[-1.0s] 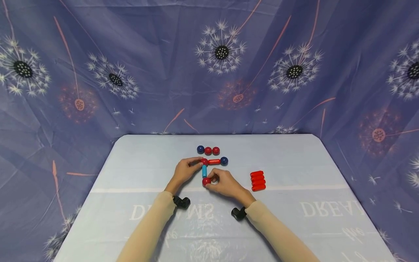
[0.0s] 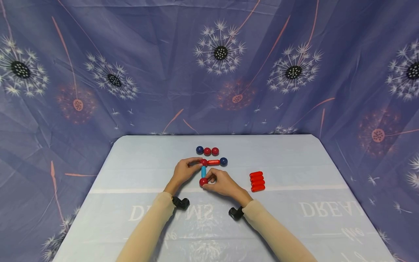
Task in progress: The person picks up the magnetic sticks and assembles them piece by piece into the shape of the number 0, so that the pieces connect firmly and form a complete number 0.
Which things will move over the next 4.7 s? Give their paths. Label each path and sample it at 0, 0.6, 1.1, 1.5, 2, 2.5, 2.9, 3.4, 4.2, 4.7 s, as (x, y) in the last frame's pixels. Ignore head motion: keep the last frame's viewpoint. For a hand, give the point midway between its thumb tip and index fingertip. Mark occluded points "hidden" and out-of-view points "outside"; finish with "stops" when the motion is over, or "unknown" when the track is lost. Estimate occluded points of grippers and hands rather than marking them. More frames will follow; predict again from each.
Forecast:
left hand: (201, 162) (202, 163) (201, 164) (200, 174) (203, 183) stops
right hand: (204, 185) (205, 184) (204, 184) (204, 184) (215, 174) (240, 165) (255, 167) (260, 173) stops

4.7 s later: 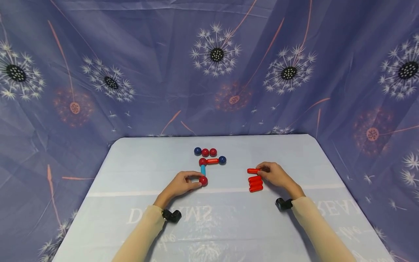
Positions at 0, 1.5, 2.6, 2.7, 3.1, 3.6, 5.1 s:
red magnetic stick: (253, 171) (229, 171) (217, 179) (217, 180) (214, 181) stops
right hand: (259, 173) (233, 174) (221, 182) (220, 182) (217, 184) stops

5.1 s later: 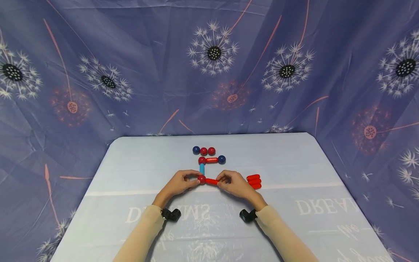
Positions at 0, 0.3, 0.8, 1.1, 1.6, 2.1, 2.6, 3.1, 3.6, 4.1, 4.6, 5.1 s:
red magnetic stick: (211, 182) (212, 183) (211, 183) (211, 184) (209, 186) (207, 189) (205, 189) stops
right hand: (218, 184) (217, 186) (216, 187) (215, 188) (213, 190) (208, 192) (205, 192) (204, 192) (203, 192) (203, 193) (204, 192) (206, 176)

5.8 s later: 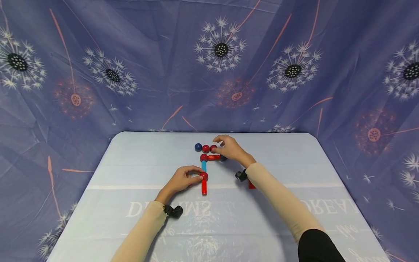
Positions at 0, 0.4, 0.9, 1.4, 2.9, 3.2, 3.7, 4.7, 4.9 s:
red magnetic ball: (213, 148) (213, 148) (213, 148) (213, 149) (215, 149) (217, 149) (218, 151) (208, 187) (206, 194)
right hand: (213, 147) (215, 145) (214, 146) (214, 148) (216, 148) (218, 148) (218, 151) (208, 191) (206, 196)

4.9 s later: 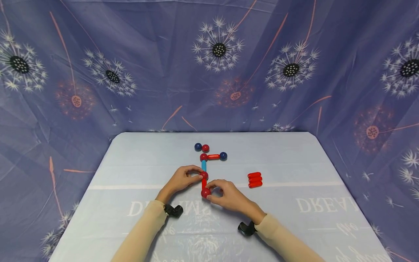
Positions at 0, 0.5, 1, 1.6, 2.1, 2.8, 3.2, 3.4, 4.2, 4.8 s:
right hand: (205, 195) (205, 200) (204, 201) (211, 195) (237, 174) (260, 171) stops

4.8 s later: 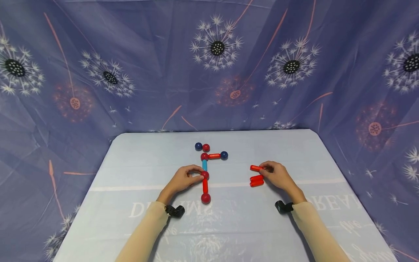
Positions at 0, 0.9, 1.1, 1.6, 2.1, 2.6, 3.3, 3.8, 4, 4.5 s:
red magnetic stick: (257, 169) (252, 168) (249, 169) (237, 179) (230, 191) (224, 196) (218, 199) stops
left hand: (203, 176) (203, 175) (203, 175) (203, 176) (203, 176) (203, 176) (203, 176) (199, 179) (200, 188) (206, 200)
right hand: (262, 170) (257, 170) (253, 172) (242, 182) (233, 195) (227, 200) (222, 203) stops

